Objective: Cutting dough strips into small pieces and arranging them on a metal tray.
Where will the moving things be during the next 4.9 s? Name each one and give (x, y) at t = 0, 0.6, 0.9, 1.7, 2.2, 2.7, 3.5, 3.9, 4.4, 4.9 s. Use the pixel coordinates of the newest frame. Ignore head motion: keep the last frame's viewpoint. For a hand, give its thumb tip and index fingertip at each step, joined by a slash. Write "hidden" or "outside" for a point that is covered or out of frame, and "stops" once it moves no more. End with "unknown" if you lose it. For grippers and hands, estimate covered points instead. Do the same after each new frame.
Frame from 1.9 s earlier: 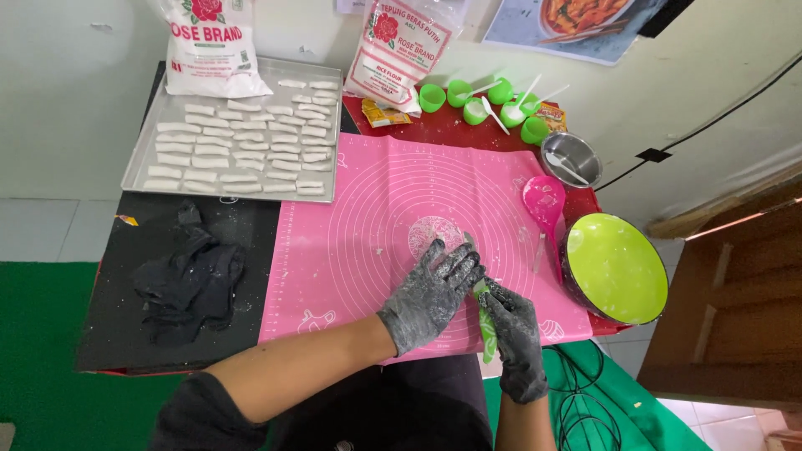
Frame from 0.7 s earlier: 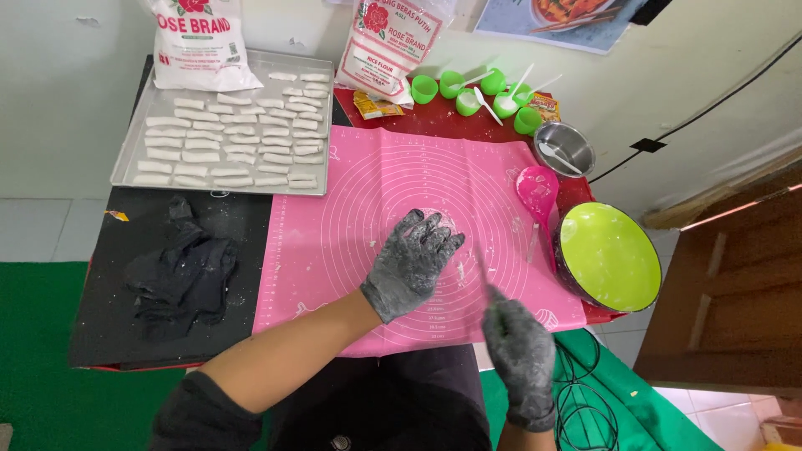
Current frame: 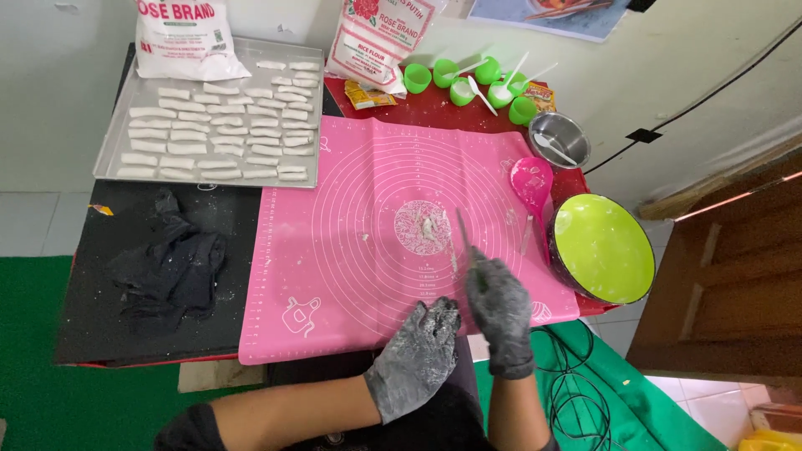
knife with green handle: (471, 256) (475, 252) (473, 238) (514, 240) (503, 247) (507, 237) (500, 230) stops
crumpled black cloth: (169, 268) (169, 268) (169, 268) (169, 268) (190, 274) (141, 313) (137, 295) stops
white Rose Brand tapioca flour bag: (186, 25) (186, 25) (186, 25) (186, 25) (186, 25) (186, 25) (186, 25) (186, 25) (205, 12) outside
metal tray of dough pieces: (215, 120) (215, 120) (215, 120) (215, 120) (215, 120) (215, 120) (215, 120) (215, 120) (246, 99) (246, 104)
left hand: (448, 352)/(456, 316) (453, 348)/(447, 312) (442, 352)/(446, 320) (210, 284)/(150, 234) (200, 263)/(179, 251) (140, 301)/(133, 293) (135, 224)/(79, 191) (148, 0)/outside outside outside
right hand: (471, 269)/(474, 251) (479, 257)/(468, 246) (480, 243)/(467, 232) (521, 244)/(515, 236) (508, 252)/(505, 241) (514, 240)/(505, 225) (508, 239)/(515, 221) (373, 182)/(377, 187) (327, 144)/(336, 149) (329, 147)/(337, 136)

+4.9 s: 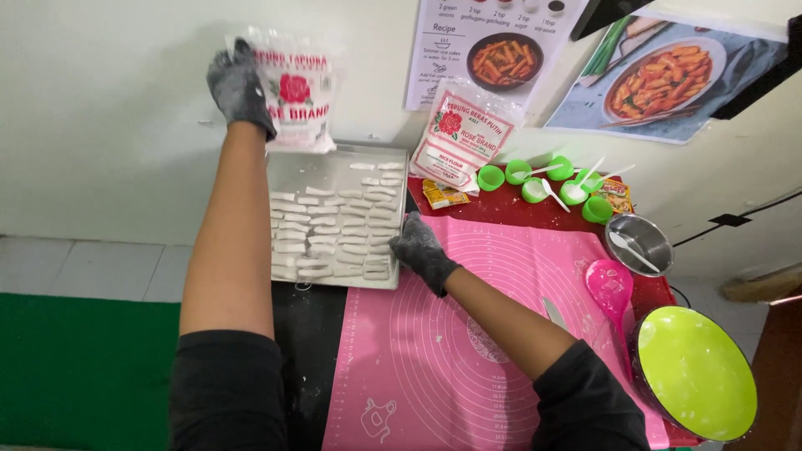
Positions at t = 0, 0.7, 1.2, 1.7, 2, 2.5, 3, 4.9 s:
crumpled black cloth: (239, 444) (239, 444) (239, 444) (239, 444) (239, 444) (256, 430) (254, 360) (232, 416)
white Rose Brand tapioca flour bag: (293, 95) (278, 102) (294, 117) (294, 120) (304, 127) stops
metal tray of dough pieces: (328, 215) (364, 291) (367, 301) (372, 303) (376, 303) (374, 301) (387, 302) (377, 306)
left hand: (267, 96)/(239, 41) (255, 104)/(231, 55) (270, 115)/(238, 78) (242, 74)/(233, 90) (226, 176)/(198, 144) (280, 434)/(261, 377) (253, 373)/(241, 330) (399, 388)/(406, 378)
right hand: (393, 239)/(401, 227) (444, 287)/(448, 276) (451, 303)/(456, 297) (458, 307)/(451, 295) (457, 304)/(452, 294) (463, 304)/(456, 295) (472, 319)/(469, 306) (530, 332)/(510, 312)

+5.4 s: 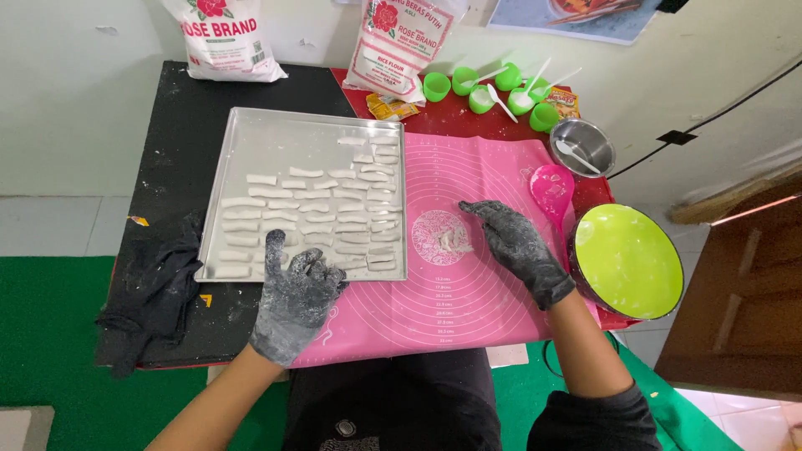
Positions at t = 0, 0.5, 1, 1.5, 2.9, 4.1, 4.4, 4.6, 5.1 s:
knife with green handle: (496, 227) (496, 227) (496, 227) (496, 227) (496, 227) (517, 260) (556, 276) (545, 289) (529, 264)
crumpled black cloth: (150, 291) (150, 291) (150, 291) (150, 291) (146, 293) (156, 313) stops
metal tray of dough pieces: (308, 193) (294, 198) (282, 188) (278, 194) (260, 175) stops
left hand: (332, 275)/(335, 270) (323, 279)/(316, 279) (313, 264)/(304, 269) (299, 279)/(298, 280) (159, 293)/(164, 280) (445, 249)/(438, 190) (441, 233)/(430, 185) (440, 239)/(427, 191) (432, 238)/(418, 193)
right hand: (483, 225)/(468, 207) (492, 230)/(476, 213) (477, 234)/(458, 217) (478, 237)/(458, 219) (481, 233)/(462, 219) (517, 253)/(519, 231) (553, 275)/(557, 264) (553, 293)/(558, 275) (542, 259)/(545, 248)

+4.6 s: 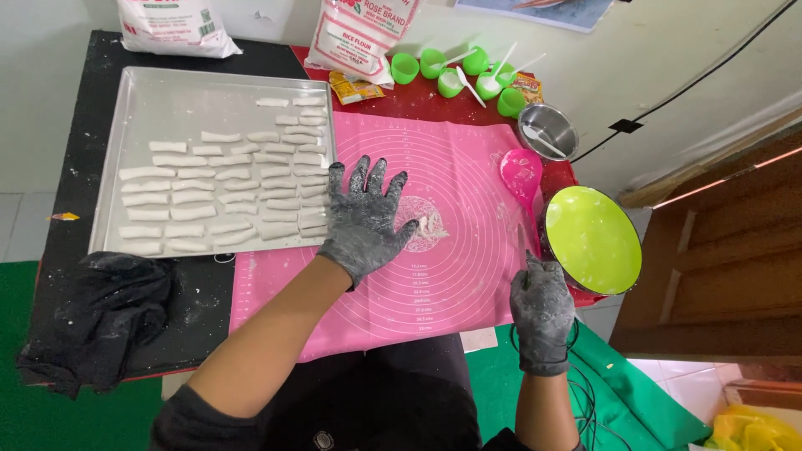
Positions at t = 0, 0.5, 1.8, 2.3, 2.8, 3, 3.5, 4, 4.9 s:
knife with green handle: (529, 269) (513, 246) (476, 244) (500, 288) stops
pink plastic rice paddle: (524, 187) (524, 187) (524, 187) (526, 179) (476, 185) (431, 192) (400, 229) (393, 228) (395, 225)
left hand: (416, 226)/(401, 178) (408, 225)/(391, 179) (416, 255)/(394, 193) (418, 232)/(397, 182) (433, 205)/(423, 179) (424, 199)/(426, 191) (408, 225)/(404, 221) (392, 218)/(391, 218) (384, 217)/(386, 216)
right hand: (525, 275)/(528, 258) (512, 244)/(515, 232) (487, 238)/(486, 225) (518, 201)/(523, 202) (470, 192)/(471, 184) (415, 213)/(425, 201) (426, 206)/(427, 189) (413, 211)/(409, 204) (417, 204)/(409, 189)

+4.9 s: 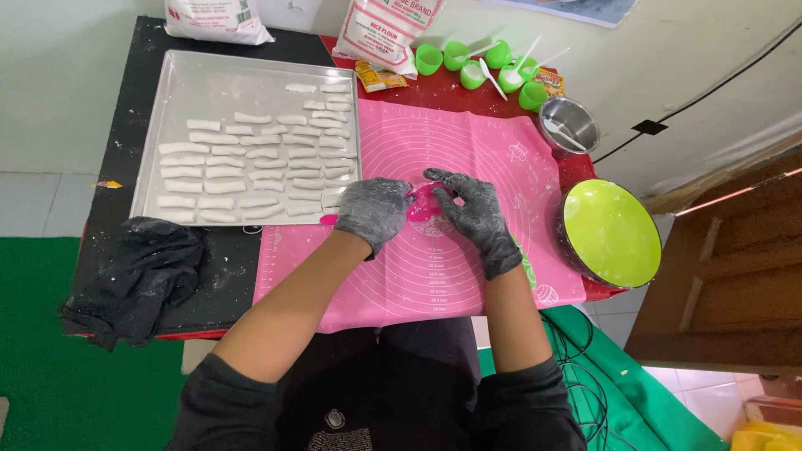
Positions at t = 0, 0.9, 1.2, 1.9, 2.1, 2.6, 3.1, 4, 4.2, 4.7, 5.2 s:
knife with green handle: (523, 258) (523, 258) (523, 258) (523, 258) (523, 258) (523, 258) (523, 258) (523, 258) (517, 251) (509, 240) (504, 234)
pink plastic rice paddle: (412, 205) (420, 190) (423, 190) (421, 186) (421, 187) (423, 181) (421, 178) (429, 173) (439, 170) (435, 187) (423, 167)
left hand: (401, 200)/(403, 200) (410, 196)/(414, 181) (414, 196)/(417, 183) (413, 193)/(415, 177) (415, 192)/(417, 179) (410, 191)/(416, 176) (416, 185)/(419, 169) (403, 184)/(418, 167) (410, 170)/(431, 152) (446, 212)/(422, 158) (422, 181)/(421, 170)
right hand: (434, 188)/(427, 173) (422, 194)/(437, 151) (444, 179)/(441, 156) (451, 180)/(442, 154) (452, 182)/(444, 157) (448, 181)/(449, 145) (468, 173)/(452, 148) (464, 177)/(457, 146) (469, 172)/(460, 141) (465, 170)/(466, 138) (503, 239)/(512, 226)

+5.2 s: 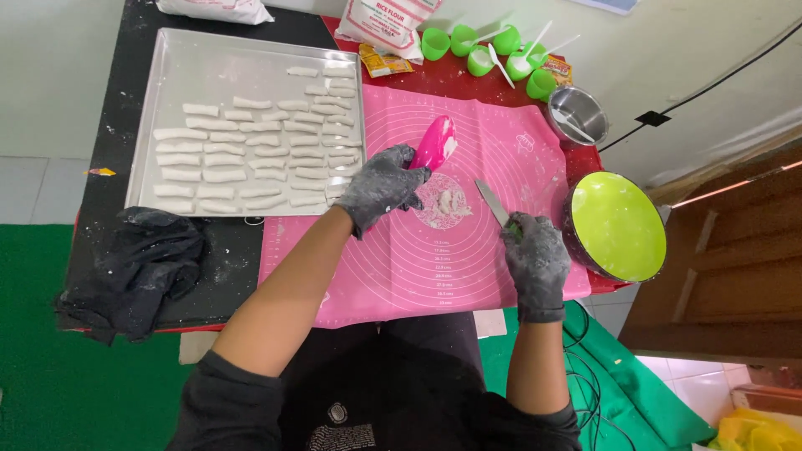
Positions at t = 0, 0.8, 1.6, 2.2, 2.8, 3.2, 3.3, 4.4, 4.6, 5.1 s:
knife with green handle: (509, 225) (507, 208) (460, 206) (458, 209) (456, 206) (464, 208) (453, 210) (447, 220) stops
pink plastic rice paddle: (427, 157) (426, 158) (420, 174) (418, 171) (422, 174) stops
left hand: (427, 171)/(425, 160) (435, 166)/(432, 161) (429, 176)/(420, 170) (426, 170)/(417, 167) (432, 177)/(424, 169) (434, 178)/(428, 164) (432, 176)/(426, 159) (418, 174)/(419, 173) stops
right hand: (505, 231)/(514, 218) (494, 219)/(499, 199) (437, 228)/(441, 219) (441, 233)/(445, 203) (442, 229)/(445, 204) (442, 231)/(446, 218) (439, 235)/(443, 214) (433, 248)/(438, 239) (434, 247)/(439, 237) (436, 249)/(441, 243)

